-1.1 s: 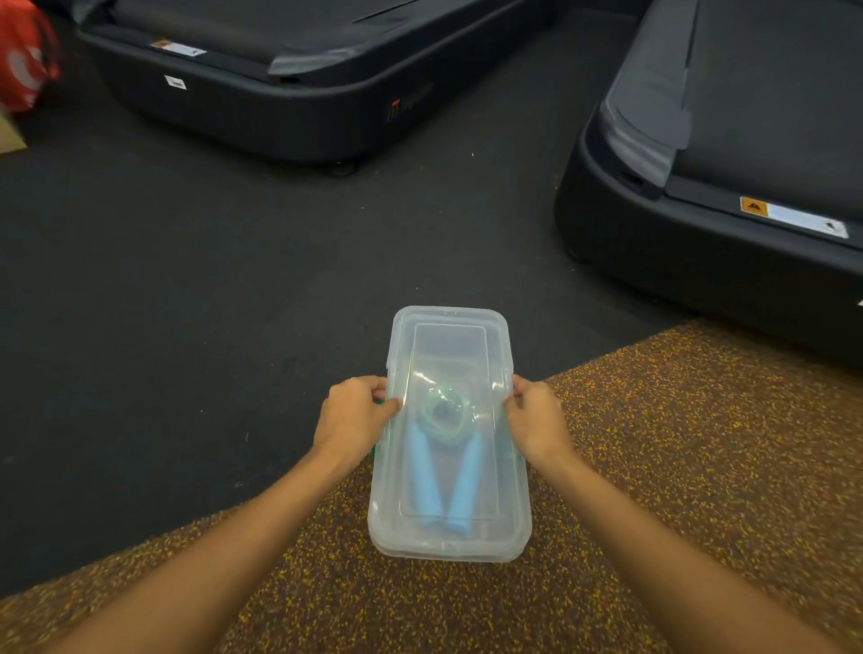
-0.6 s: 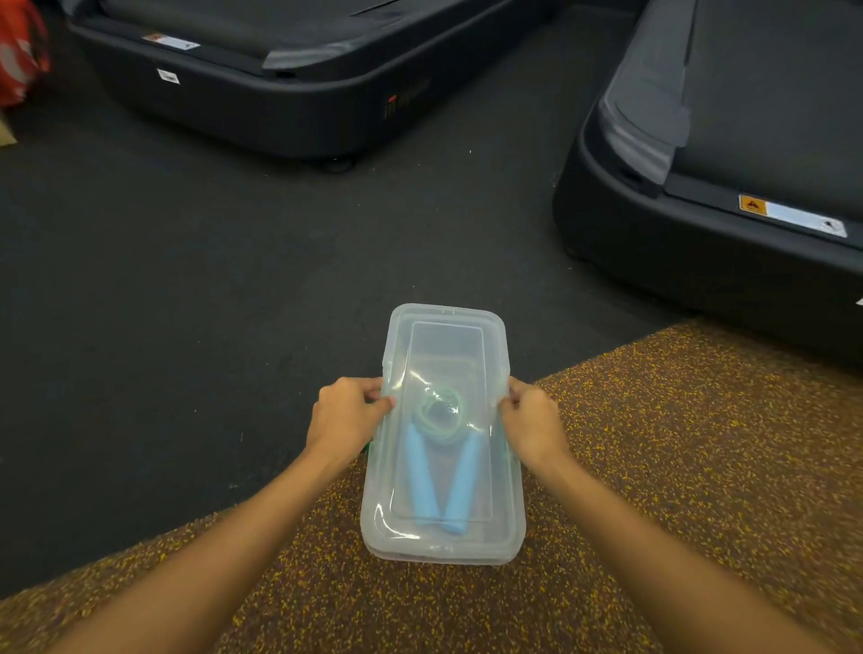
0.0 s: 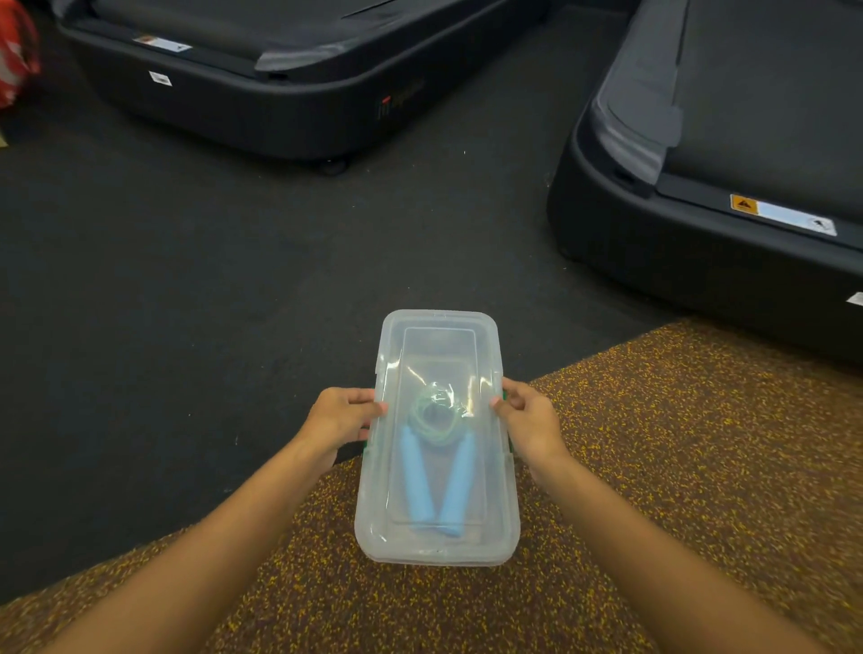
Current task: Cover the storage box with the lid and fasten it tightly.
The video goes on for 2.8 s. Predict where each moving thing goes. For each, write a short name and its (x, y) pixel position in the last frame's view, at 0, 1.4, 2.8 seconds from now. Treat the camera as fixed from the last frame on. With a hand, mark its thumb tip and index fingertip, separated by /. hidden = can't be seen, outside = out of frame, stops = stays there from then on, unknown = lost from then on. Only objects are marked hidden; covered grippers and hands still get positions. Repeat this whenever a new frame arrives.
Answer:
translucent plastic lid: (438, 433) (441, 434) (434, 414)
clear storage box with green latches: (438, 446) (440, 446) (434, 427)
left hand: (387, 406)/(388, 398) (390, 405)/(391, 418) (379, 360)/(399, 389)
right hand: (495, 397)/(493, 379) (489, 407)/(505, 414) (509, 382)/(477, 391)

